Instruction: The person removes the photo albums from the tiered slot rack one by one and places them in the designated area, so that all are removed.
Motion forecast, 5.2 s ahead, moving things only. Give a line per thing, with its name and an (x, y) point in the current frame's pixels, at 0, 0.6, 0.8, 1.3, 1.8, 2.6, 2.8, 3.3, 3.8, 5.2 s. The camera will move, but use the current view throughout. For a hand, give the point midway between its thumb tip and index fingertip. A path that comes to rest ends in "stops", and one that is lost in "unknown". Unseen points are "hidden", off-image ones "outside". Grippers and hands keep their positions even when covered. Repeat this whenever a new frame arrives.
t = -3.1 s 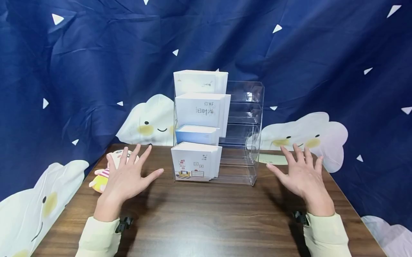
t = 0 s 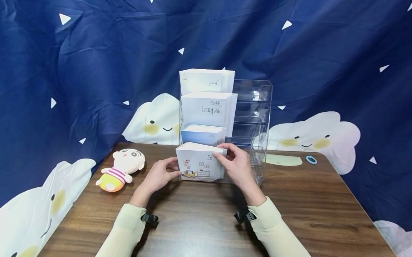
white photo album with cartoon room cover: (198, 164) (201, 162) (201, 162) (207, 159) (218, 158) (244, 151) (250, 152) (268, 155) (289, 160) (297, 176)
right hand: (220, 151) (223, 148) (224, 147) (230, 144) (242, 141) (272, 133) (277, 133) (300, 137) (322, 141) (325, 157)

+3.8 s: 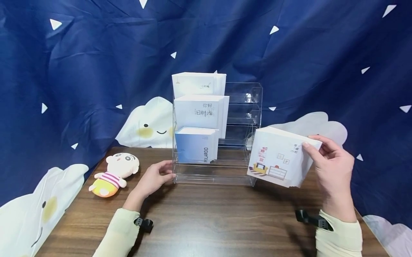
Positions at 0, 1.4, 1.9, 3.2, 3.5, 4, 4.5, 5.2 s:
white photo album with cartoon room cover: (280, 159) (288, 174) (288, 179) (291, 181) (289, 183) (288, 184) stops
right hand: (310, 140) (314, 155) (313, 158) (321, 163) (320, 165) (319, 168) (317, 170) (315, 174)

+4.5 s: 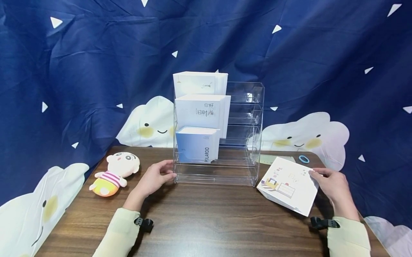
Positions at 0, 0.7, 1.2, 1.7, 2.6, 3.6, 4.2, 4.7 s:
right hand: (319, 170) (317, 174) (316, 177) (316, 180) (316, 179) (308, 159) (259, 145) (228, 139)

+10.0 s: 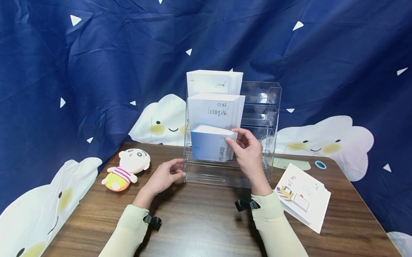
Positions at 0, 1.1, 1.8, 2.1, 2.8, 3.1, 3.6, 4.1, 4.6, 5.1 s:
blue gradient Polaroid photo album: (211, 145) (213, 144) (214, 142) (212, 144) (207, 152) (205, 159) (202, 168) (201, 180) (200, 191) (198, 201)
right hand: (234, 135) (236, 134) (238, 133) (236, 135) (231, 140) (229, 145) (226, 153) (222, 163) (221, 171) (218, 179)

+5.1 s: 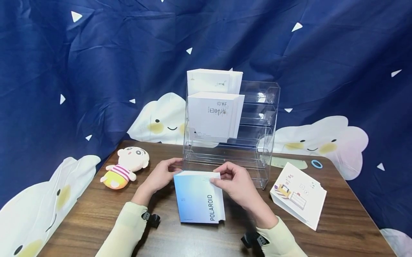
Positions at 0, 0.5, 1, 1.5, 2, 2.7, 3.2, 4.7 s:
blue gradient Polaroid photo album: (198, 198) (198, 204) (196, 207) (193, 210) (192, 212) stops
right hand: (217, 177) (218, 182) (218, 184) (216, 188) (216, 191) (216, 196) stops

